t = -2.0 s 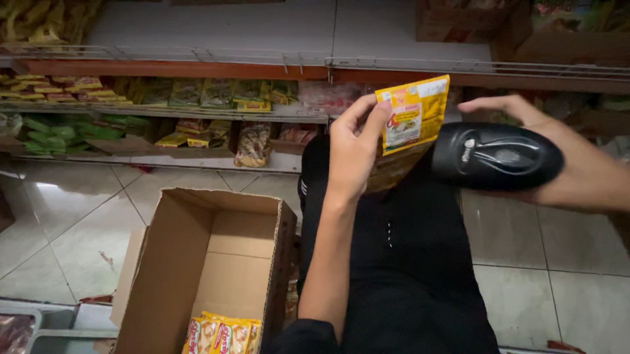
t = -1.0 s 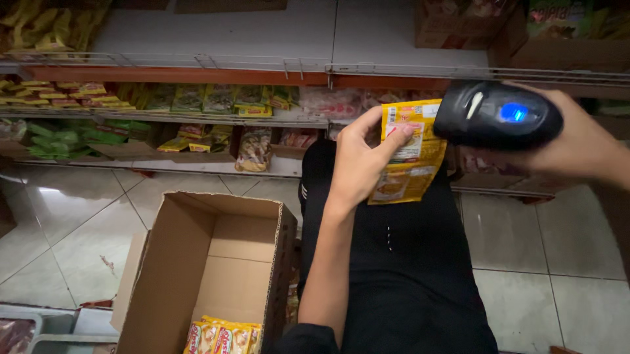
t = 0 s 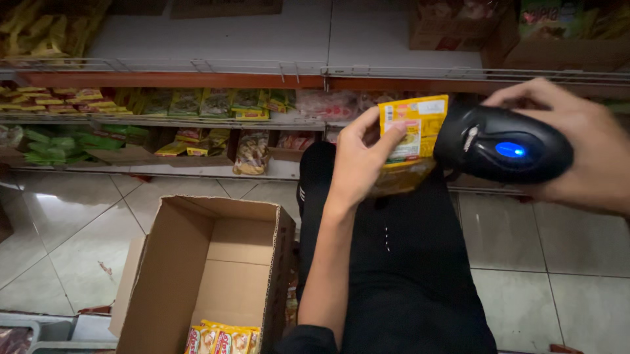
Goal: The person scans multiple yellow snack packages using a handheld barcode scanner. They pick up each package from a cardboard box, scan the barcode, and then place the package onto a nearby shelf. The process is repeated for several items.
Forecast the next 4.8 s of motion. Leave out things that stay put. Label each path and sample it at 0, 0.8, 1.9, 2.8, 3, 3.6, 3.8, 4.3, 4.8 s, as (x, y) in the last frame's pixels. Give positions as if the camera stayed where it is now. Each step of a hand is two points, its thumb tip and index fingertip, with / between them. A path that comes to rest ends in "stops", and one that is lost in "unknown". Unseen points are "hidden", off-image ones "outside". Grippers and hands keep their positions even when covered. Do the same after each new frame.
black handheld barcode scanner: (502, 144) (510, 104) (476, 140) (481, 44) (464, 25) (431, 107) (444, 113) (467, 81) (493, 52)
strip of yellow Masako sachets: (411, 143) (418, 133) (405, 136) (381, 117) (389, 100) (373, 145) (379, 135) (397, 101) (407, 102)
left hand: (406, 127)/(407, 117) (399, 120)/(408, 118) (398, 129)/(398, 112) (364, 173)/(360, 155) (363, 175)/(359, 167) (367, 138)/(368, 133) (370, 126)/(371, 113) (385, 84)/(385, 65) (404, 78)/(407, 66)
right hand: (505, 190)/(486, 134) (471, 145)/(466, 135) (461, 178)/(461, 122) (446, 78)/(420, 50) (430, 74)/(428, 52) (418, 119)/(410, 111) (431, 128)/(419, 122) (442, 102)/(430, 84) (466, 60)/(458, 53)

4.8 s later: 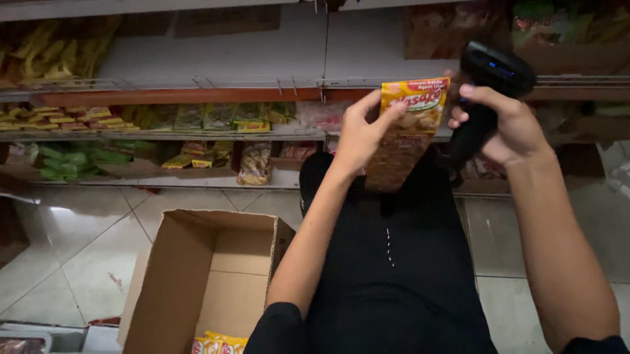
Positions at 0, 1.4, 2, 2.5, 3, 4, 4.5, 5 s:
black handheld barcode scanner: (494, 81) (469, 87) (435, 136) (431, 133) (456, 190) (457, 164) (528, 119) outside
strip of yellow Masako sachets: (406, 131) (392, 157) (409, 181) (394, 181) (427, 223) (406, 195) (407, 180) (448, 88)
left hand: (401, 108)/(405, 94) (402, 140)/(404, 123) (398, 181)/(403, 161) (392, 181)/(384, 148) (412, 220)/(426, 208) (380, 188)/(389, 171) (399, 168)/(395, 147) (440, 62)/(436, 34)
right hand: (466, 88)/(458, 81) (434, 113)/(440, 86) (410, 163)/(403, 154) (411, 159)/(408, 138) (454, 200)/(428, 199) (421, 189)/(413, 168) (482, 120)/(484, 119) (523, 4)/outside

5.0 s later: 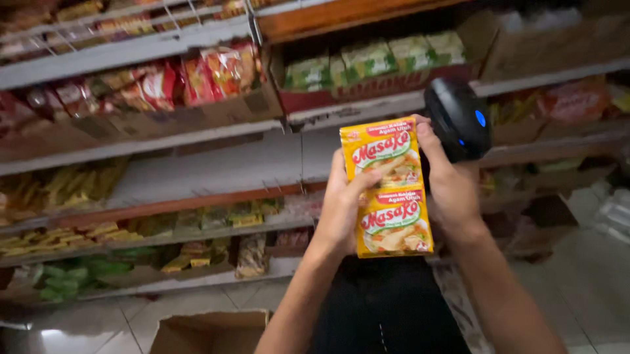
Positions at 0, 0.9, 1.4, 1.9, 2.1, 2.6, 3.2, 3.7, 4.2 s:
black handheld barcode scanner: (458, 120) outside outside outside outside (431, 110) (280, 353) (280, 336) (286, 337)
strip of yellow Masako sachets: (387, 187) outside outside outside outside hidden hidden hidden hidden
left hand: (374, 172)/(369, 151) outside outside outside outside (396, 150)/(392, 117) outside outside outside
right hand: (421, 130)/(415, 121) outside outside outside outside (399, 129)/(405, 121) outside outside/(283, 352) outside

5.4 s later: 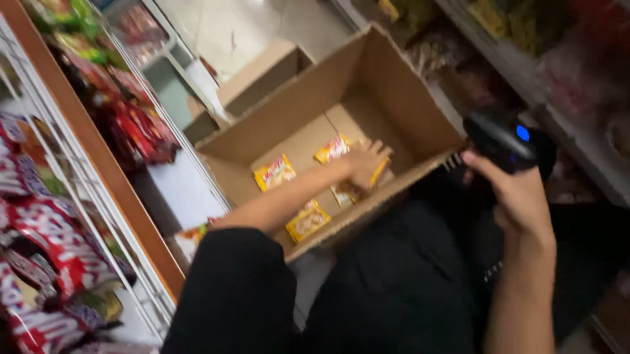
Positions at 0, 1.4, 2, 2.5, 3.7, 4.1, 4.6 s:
black handheld barcode scanner: (500, 143) (515, 140) outside outside outside outside (532, 234)
strip of yellow Masako sachets: (352, 167) (469, 111) (629, 101) outside outside (615, 181) (567, 158)
left hand: (372, 192)/(393, 150) (442, 136)/(497, 80) (614, 117)/outside outside (540, 220)/(574, 148) (526, 188)/(523, 142) (508, 130)/(528, 147)
right hand: (465, 157)/(475, 137) (475, 150)/(493, 128) outside outside outside outside (489, 240)/(506, 198)

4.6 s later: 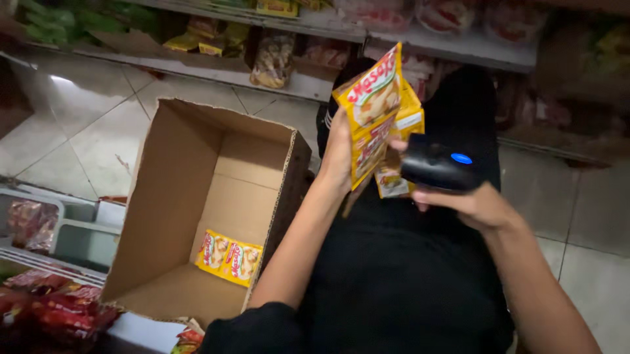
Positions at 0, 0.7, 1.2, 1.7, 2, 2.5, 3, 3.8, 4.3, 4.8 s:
black handheld barcode scanner: (443, 165) (416, 196) (612, 20) (527, 16) (495, 47) (439, 106) (457, 127) (469, 125) (464, 171) (459, 147)
strip of yellow Masako sachets: (379, 123) (388, 132) (419, 106) (385, 142) (377, 139) (370, 151) (366, 165) (387, 170) stops
left hand: (352, 98)/(386, 89) (367, 109)/(385, 92) (390, 163)/(361, 114) (391, 195)/(372, 150) (379, 155)/(349, 110) (384, 168)/(378, 137) (382, 159)/(375, 140) (382, 151)/(374, 134) (383, 152)/(375, 134) (386, 145)/(377, 117)
right hand: (415, 198)/(402, 149) (406, 227)/(393, 180) (545, 89)/(512, 36) (476, 70)/(447, 21) (454, 100)/(426, 62) (418, 150)/(403, 123) (442, 161)/(418, 152) (438, 163)/(446, 137) (484, 206)/(471, 157) (432, 185)/(428, 157)

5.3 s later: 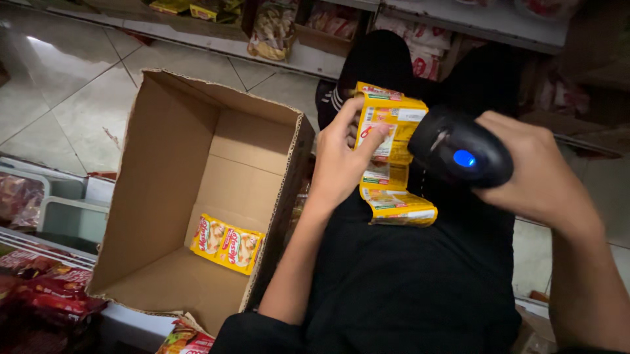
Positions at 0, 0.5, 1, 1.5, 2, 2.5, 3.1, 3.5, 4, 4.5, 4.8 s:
black handheld barcode scanner: (461, 148) (446, 171) (449, 157) (510, 71) (520, 90) (520, 116) (569, 121) (559, 117) (623, 46) outside outside
strip of yellow Masako sachets: (392, 150) (388, 151) (396, 138) (411, 78) (428, 78) (436, 81) (439, 96) (443, 94) (475, 80) (470, 141) (467, 130)
left hand: (387, 126)/(380, 103) (382, 135)/(377, 106) (394, 110)/(395, 94) (409, 101)/(413, 76) (442, 79)/(446, 42) (432, 79)/(464, 34) (451, 85)/(461, 42) (464, 70)/(465, 38) (499, 103)/outside (538, 57)/(537, 7) (528, 43)/outside
right hand: (465, 179)/(466, 148) (459, 196)/(455, 158) (433, 189)/(435, 129) (471, 118)/(475, 89) (542, 126)/(549, 85) (544, 152)/(549, 99) (576, 170)/(607, 111) (565, 160)/(588, 99) (560, 116)/(551, 68) (628, 109)/outside (597, 150)/outside

